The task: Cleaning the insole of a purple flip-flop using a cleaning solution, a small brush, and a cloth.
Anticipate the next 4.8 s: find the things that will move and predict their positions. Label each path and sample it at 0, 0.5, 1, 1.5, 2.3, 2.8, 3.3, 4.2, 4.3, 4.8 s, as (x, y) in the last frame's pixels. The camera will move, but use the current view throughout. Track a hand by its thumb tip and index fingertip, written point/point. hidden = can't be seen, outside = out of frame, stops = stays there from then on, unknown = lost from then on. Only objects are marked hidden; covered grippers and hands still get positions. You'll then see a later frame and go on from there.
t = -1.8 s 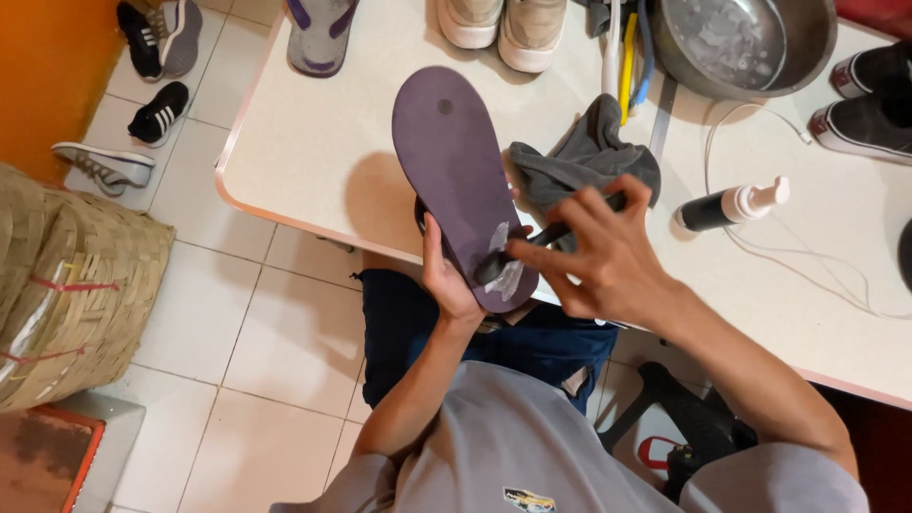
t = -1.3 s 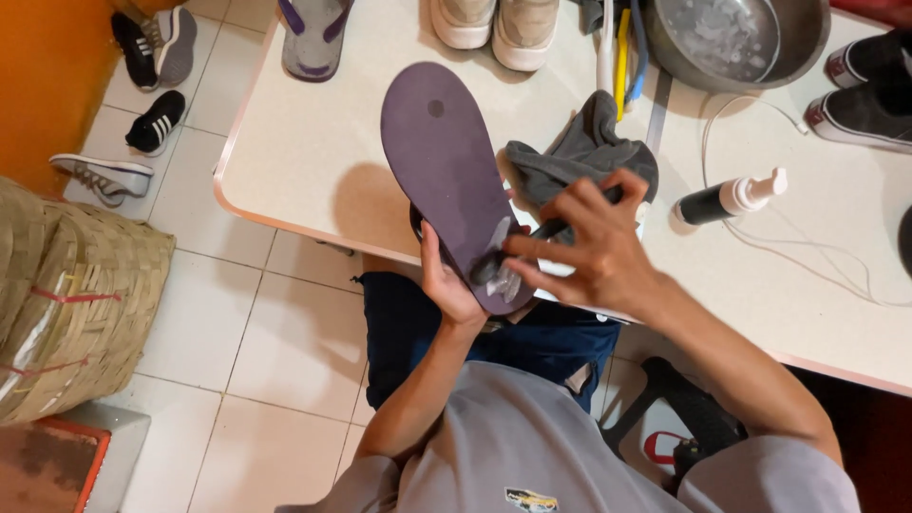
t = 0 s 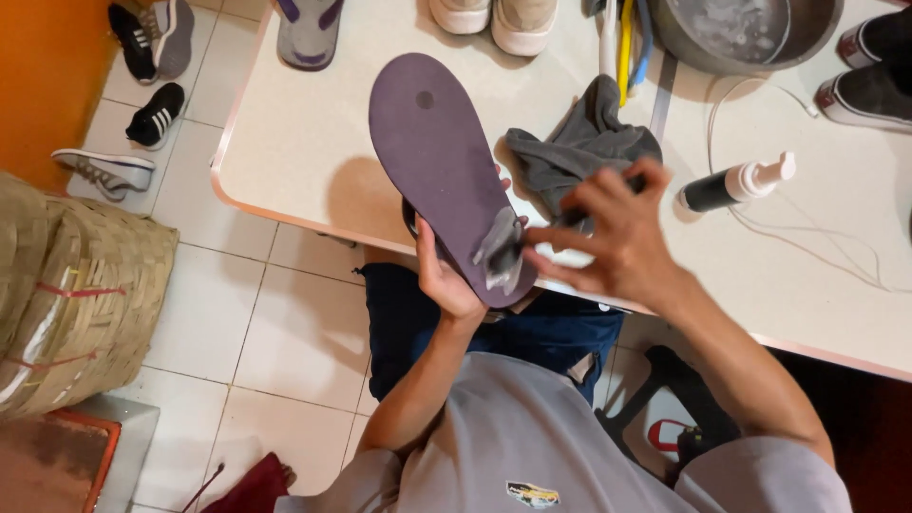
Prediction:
purple flip-flop: (449, 178) (439, 174) (442, 171) (435, 173) (433, 170) (435, 175) (444, 174) (487, 178) (498, 181) (524, 195)
small black brush: (564, 224) (568, 237) (565, 248) (564, 253) (584, 235) (576, 243) (569, 238) (592, 187) (569, 237) (555, 231)
left hand: (425, 214)/(440, 172) (405, 206)/(443, 162) (403, 206)/(442, 160) (401, 204)/(440, 161) (398, 204)/(435, 158) (404, 206)/(423, 164) (411, 201)/(431, 163) (455, 197)/(505, 169) (463, 200)/(508, 176) (488, 200)/(526, 183)
right hand: (524, 256)/(533, 246) (528, 275)/(534, 263) (528, 279)/(533, 269) (528, 283)/(530, 276) (548, 267)/(550, 258) (536, 275)/(542, 268) (528, 271)/(532, 265) (535, 208)/(544, 202) (527, 273)/(521, 262) (514, 255)/(512, 250)

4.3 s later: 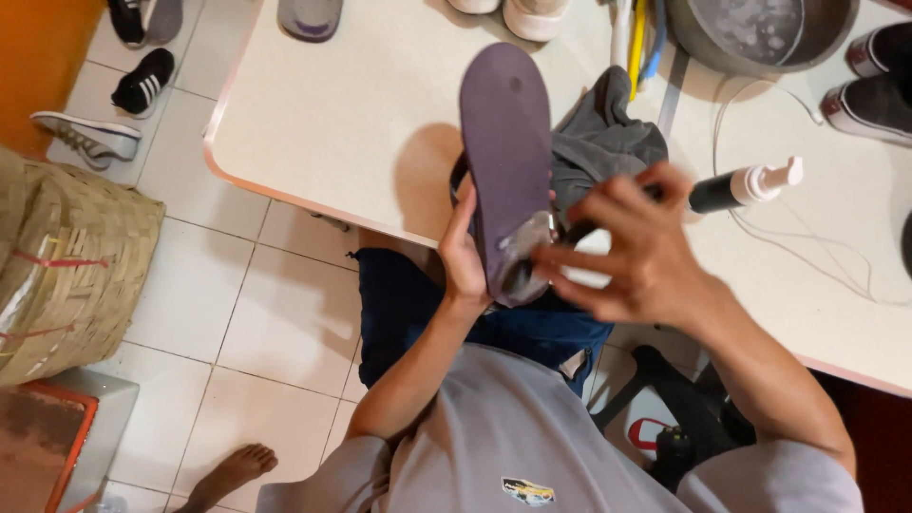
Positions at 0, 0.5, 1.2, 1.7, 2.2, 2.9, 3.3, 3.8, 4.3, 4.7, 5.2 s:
purple flip-flop: (509, 171) (534, 187) (548, 187) (526, 174) (458, 168) (442, 157) (437, 155) (434, 149) (425, 132) (434, 148) (434, 145)
small black brush: (581, 231) (568, 225) (582, 205) (592, 207) (573, 257) (573, 262) (567, 260) (594, 214) (619, 207) (570, 253) (568, 250)
left hand: (472, 188)/(519, 166) (497, 190)/(536, 175) (507, 193)/(538, 169) (486, 195)/(519, 177) (432, 206)/(463, 166) (424, 211)/(441, 170) (418, 192)/(439, 156) (415, 182)/(436, 145) (408, 169)/(428, 132) (402, 165)/(422, 129) (398, 172)/(427, 132)
right hand: (536, 266)/(530, 254) (523, 247)/(523, 241) (527, 241)/(531, 221) (531, 234)/(544, 219) (531, 265)/(536, 258) (524, 271)/(531, 268) (527, 261)/(533, 257) (546, 224)/(551, 218) (573, 206)/(577, 206) (531, 273)/(529, 269) (533, 268)/(532, 266)

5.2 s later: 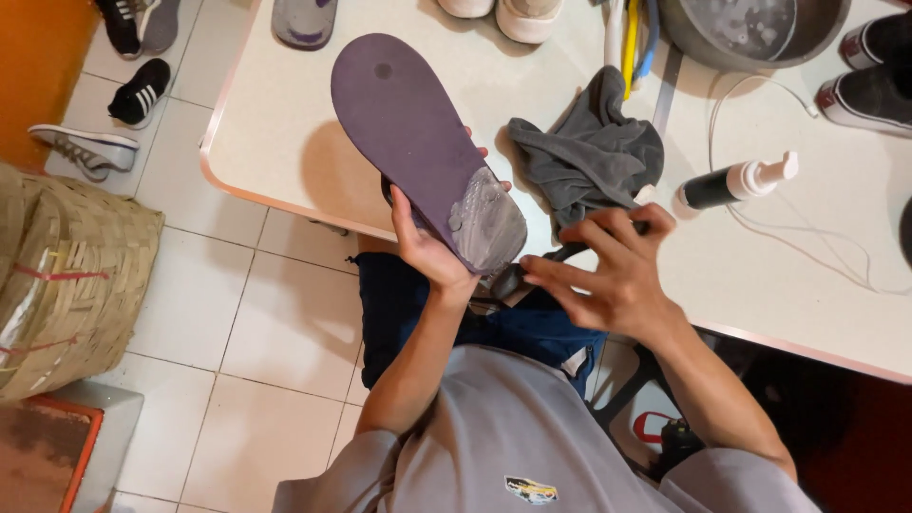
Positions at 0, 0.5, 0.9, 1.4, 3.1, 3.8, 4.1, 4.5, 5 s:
purple flip-flop: (428, 152) (436, 155) (430, 154) (442, 152) (361, 184) (306, 211) (326, 215) (316, 222) (339, 209)
small black brush: (564, 254) (568, 248) (625, 184) (595, 176) hidden (788, 33) (829, 55) (838, 60) (873, 43)
left hand: (393, 180)/(420, 140) (394, 181)/(440, 145) (398, 181)/(430, 148) (410, 185)/(433, 150) (338, 221)/(367, 175) (288, 237)/(307, 188) (299, 242)/(323, 192) (292, 248)/(316, 197) (314, 235)/(345, 187)
right hand: (530, 272)/(529, 270) (531, 271)/(532, 267) (578, 199)/(580, 196) (552, 198)/(554, 190) (874, 71)/(879, 83) (818, 44)/(816, 31) (859, 65)/(846, 42) (867, 77)/(859, 59) (869, 82)/(865, 52)

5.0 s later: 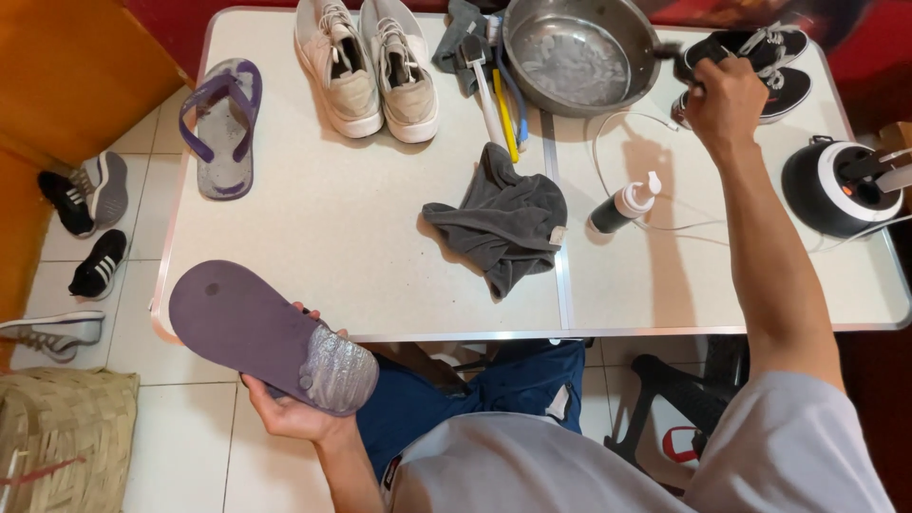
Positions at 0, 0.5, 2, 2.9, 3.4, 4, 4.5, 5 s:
purple flip-flop: (271, 338) (300, 320) (266, 318) (316, 269) (313, 255) (327, 267) (320, 236) (333, 248)
small black brush: (684, 71) (605, 180) (553, 233) stops
grey cloth: (460, 44) (460, 44) (457, 11) (373, 199) (385, 336) (397, 317) (395, 306) (438, 278)
left hand: (250, 370)/(273, 316) (274, 354)/(304, 304) (241, 352)/(266, 307) (287, 313)/(305, 264) (283, 288)/(318, 254) (289, 285)/(334, 246) (292, 272)/(351, 234) (304, 277)/(341, 239)
right hand: (699, 98)/(684, 77) (625, 195)/(623, 182) outside (402, 209)/(395, 197) (422, 344)/(420, 343) (421, 321)/(417, 324) (403, 326)/(396, 321) (437, 263)/(432, 253)

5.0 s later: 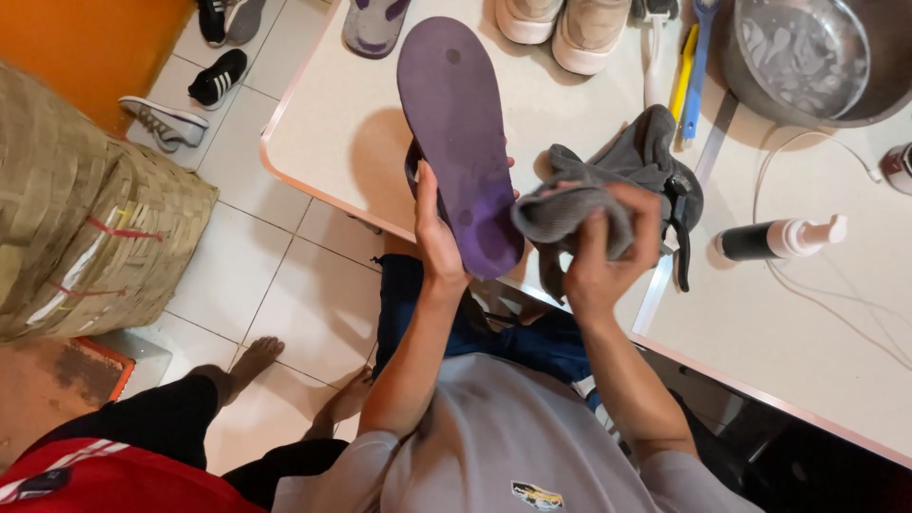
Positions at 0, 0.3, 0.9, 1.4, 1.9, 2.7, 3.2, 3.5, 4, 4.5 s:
purple flip-flop: (460, 147) (458, 165) (426, 146) (384, 156) (451, 175) (520, 209) (530, 224) (533, 227) stops
grey cloth: (570, 221) (515, 257) (528, 215) (539, 188) (477, 141) stops
black and white pump bottle: (777, 239) (777, 239) (777, 239) (777, 239) (777, 239) (793, 211) (581, 239) (573, 238) (595, 241) (604, 235)
left hand: (423, 163)/(471, 141) (414, 162)/(472, 144) (394, 162)/(448, 137) (343, 172)/(397, 137) (411, 184)/(471, 161) (478, 200)/(546, 195) (489, 210)/(530, 204) (499, 210)/(532, 205) (495, 211)/(542, 206) (502, 217)/(551, 215)
right hand: (563, 207)/(564, 194) (512, 269)/(509, 264) (533, 224)/(541, 217) (572, 146)/(575, 130) (615, 220)/(634, 191) (765, 203)/(869, 197) (574, 254)/(550, 224) (566, 245)/(539, 225) (583, 255)/(564, 226) (598, 245)/(581, 225)

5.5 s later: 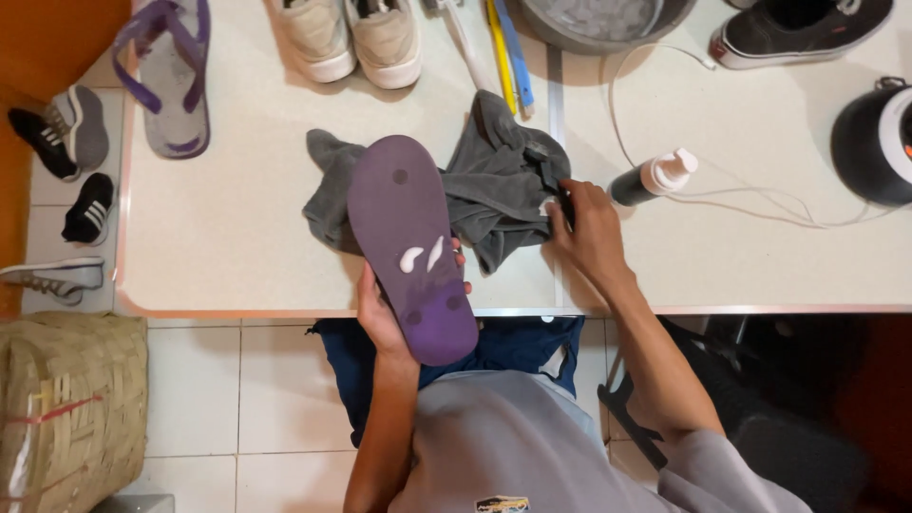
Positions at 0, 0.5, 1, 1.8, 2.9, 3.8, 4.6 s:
purple flip-flop: (412, 249) (397, 250) (395, 257) (391, 259) (407, 253) (408, 258) (423, 260)
small black brush: (564, 202) (496, 258) (441, 266) (450, 255) (437, 274) (464, 211) (438, 263)
left hand: (367, 257)/(423, 228) (359, 265)/(401, 225) (364, 276)/(388, 236) (360, 276)/(385, 241) (367, 282)/(390, 246) (364, 275)/(399, 243) (378, 265)/(402, 239)
right hand: (551, 202)/(563, 180) (497, 247)/(489, 240) (430, 273)/(430, 269) (427, 279)/(442, 268) (414, 291)/(429, 265) (432, 269)/(446, 241) (409, 301)/(428, 279)

